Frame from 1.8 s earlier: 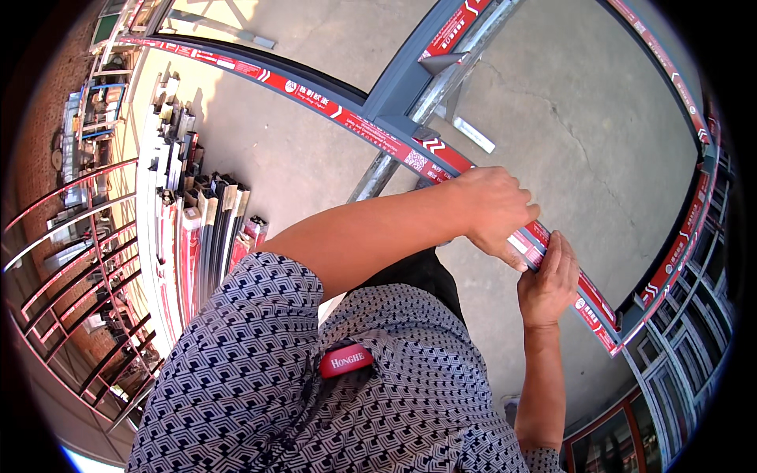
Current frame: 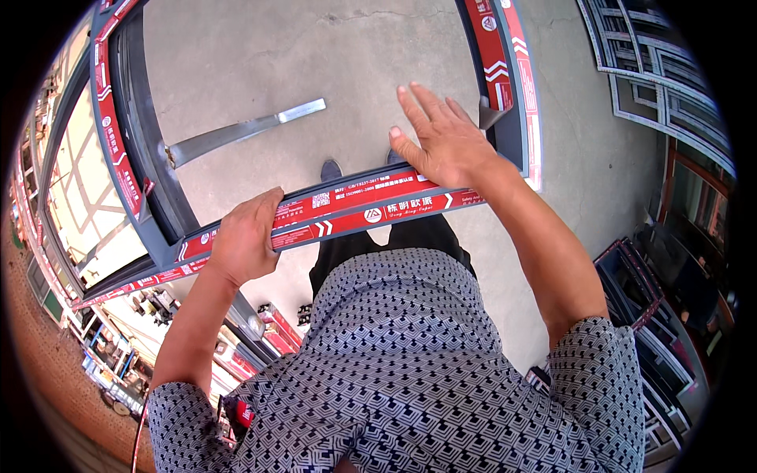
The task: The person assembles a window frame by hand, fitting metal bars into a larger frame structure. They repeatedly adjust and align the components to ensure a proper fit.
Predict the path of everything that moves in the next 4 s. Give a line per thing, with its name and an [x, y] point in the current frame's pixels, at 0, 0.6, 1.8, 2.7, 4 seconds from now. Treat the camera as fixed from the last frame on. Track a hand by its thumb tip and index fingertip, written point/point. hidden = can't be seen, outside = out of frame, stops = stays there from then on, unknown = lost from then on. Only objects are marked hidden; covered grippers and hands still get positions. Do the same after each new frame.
large grey window frame with red tape: [166, 254] [182, 250] [202, 216] [216, 207] [201, 236]
left hand: [275, 238]/[281, 193] [270, 245]/[274, 195] [251, 262]/[255, 208] [250, 264]/[251, 212] [324, 229]/[317, 205]
right hand: [391, 128]/[409, 84] [352, 193]/[381, 176] [335, 224]/[364, 199] [345, 226]/[353, 198] [360, 189]/[364, 167]

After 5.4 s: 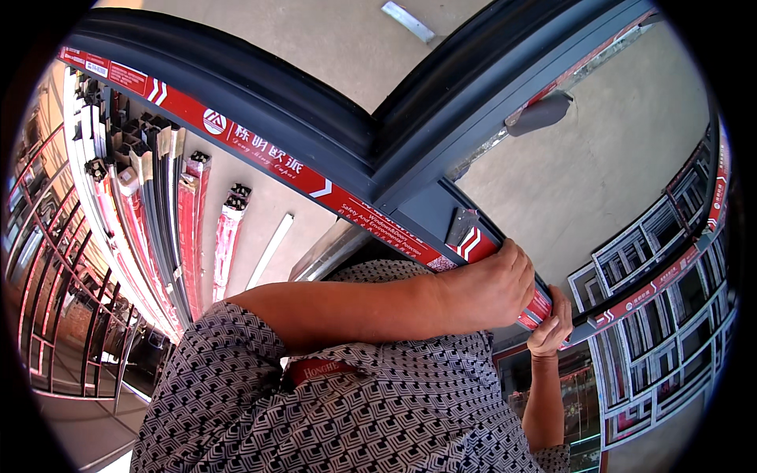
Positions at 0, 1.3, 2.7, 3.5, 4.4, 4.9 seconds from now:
large grey window frame with red tape: [396, 177] [396, 213] [393, 218] [383, 219] [375, 209] [379, 184]
left hand: [504, 291]/[514, 266] [513, 312]/[519, 280] [514, 315]/[520, 284] [511, 314]/[519, 281] [508, 307]/[514, 278] [505, 295]/[513, 269]

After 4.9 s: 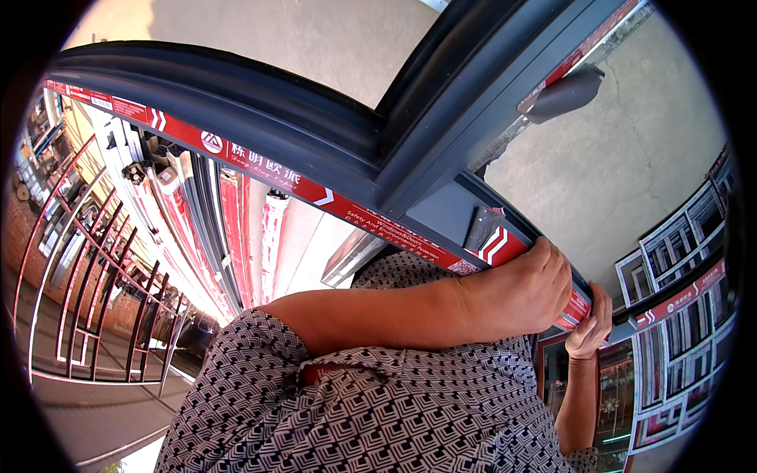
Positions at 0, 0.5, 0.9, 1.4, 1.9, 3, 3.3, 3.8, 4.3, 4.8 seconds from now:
large grey window frame with red tape: [402, 177] [405, 174] [514, 255] [415, 157] outside hidden hidden hidden hidden hidden
left hand: [541, 293]/[550, 265] [513, 270]/[535, 243] [481, 249]/[527, 212] [476, 209]/[519, 185] [474, 189]/[504, 164] [433, 196]/[456, 149] [510, 249]/[526, 220] [657, 261]/[648, 232] unknown
right hand: [592, 314]/[592, 283] [586, 301]/[589, 278] [579, 285]/[582, 281] [577, 271]/[573, 268] [547, 321]/[568, 321] [592, 284]/[589, 276] [619, 277]/[616, 270] [630, 265]/[628, 260] [681, 256]/[677, 252] [703, 220]/[698, 218]

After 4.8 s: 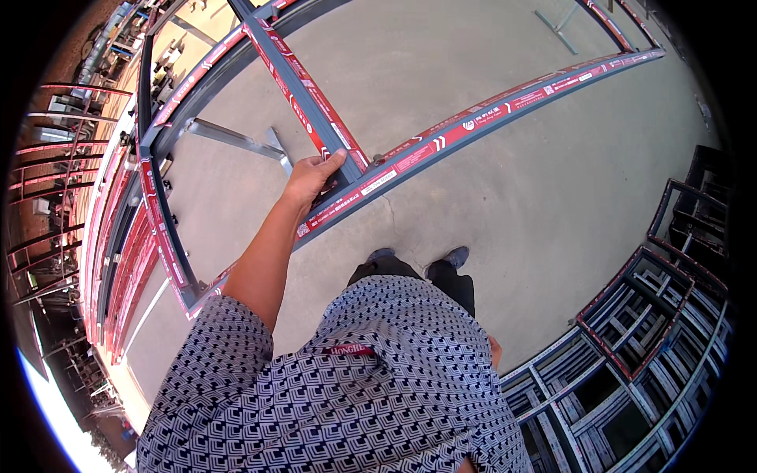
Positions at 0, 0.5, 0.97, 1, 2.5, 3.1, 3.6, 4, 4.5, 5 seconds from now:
large grey window frame with red tape: [254, 26] [300, 89] [298, 85] [296, 82] outside outside outside outside outside outside
left hand: [346, 150]/[342, 165] [357, 158]/[336, 171] [357, 163]/[343, 170] [356, 160]/[341, 169] [336, 132]/[298, 134] [335, 131]/[296, 133] [335, 131]/[296, 133] [335, 131]/[296, 134] [333, 130]/[296, 133] [324, 130]/[286, 129]
right hand: [483, 334]/[477, 335] [569, 253]/[564, 252] [563, 186]/[558, 186] [567, 171]/[562, 171] [511, 94]/[510, 94] [508, 94]/[509, 95] [508, 94]/[508, 95] [508, 92]/[509, 94] [506, 91]/[507, 94] [509, 98]/[507, 93]

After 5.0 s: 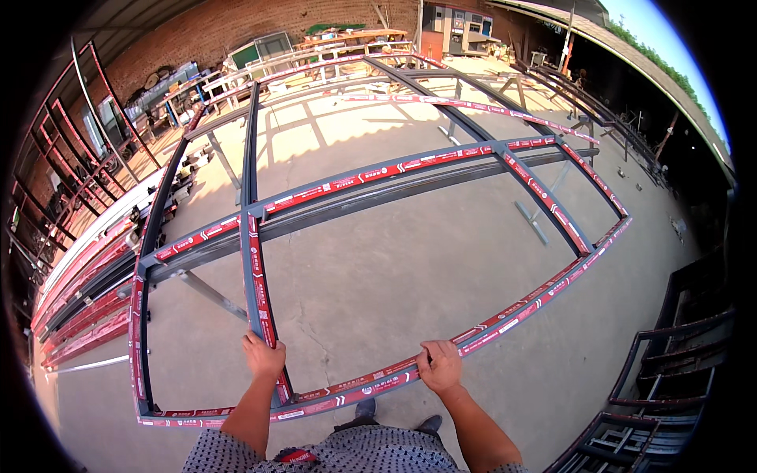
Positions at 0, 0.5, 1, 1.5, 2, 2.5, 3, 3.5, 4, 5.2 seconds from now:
large grey window frame with red tape: [378, 173] [386, 166] [462, 149] stops
grey metal bar with red tape: [475, 105] [475, 105] [475, 105] [475, 105] [475, 105] [475, 105] [475, 105] [475, 105] [475, 105] [528, 131]
left hand: [278, 344]/[249, 332] [392, 359]/[380, 354] [475, 324]/[464, 326] [569, 270]/[560, 258] [598, 256]/[591, 245] [614, 228]/[606, 222] [623, 200]/[616, 194] [617, 189]/[609, 189] [586, 150]/[578, 159] [572, 147]/[574, 155]
right hand: [428, 352]/[427, 347] [503, 415]/[501, 411] [510, 435]/[508, 436] [563, 401]/[560, 401] [588, 393]/[586, 396] [607, 346]/[606, 344] [628, 326]/[627, 324] [645, 252]/[644, 253] [631, 233]/[630, 237] [590, 153]/[589, 157]

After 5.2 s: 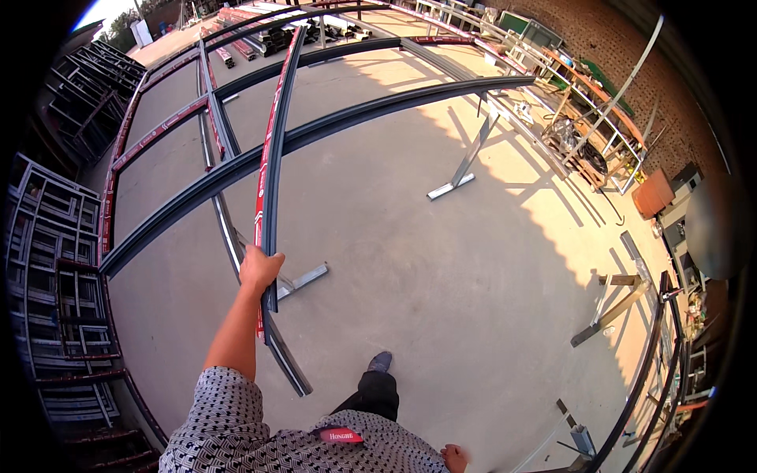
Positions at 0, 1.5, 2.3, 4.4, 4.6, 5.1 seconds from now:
grey metal bar with red tape: [274, 136] [267, 102] [267, 102] hidden hidden hidden
left hand: [279, 258]/[256, 254] [325, 183]/[312, 168] [393, 181]/[384, 185] [385, 119]/[387, 125] [388, 121]/[387, 125] [372, 117]/[370, 121]
right hand: [448, 444]/[443, 444] [482, 257]/[479, 260] [457, 241]/[454, 247] [421, 184]/[426, 192] [407, 148]/[412, 156] [390, 139]/[390, 143]

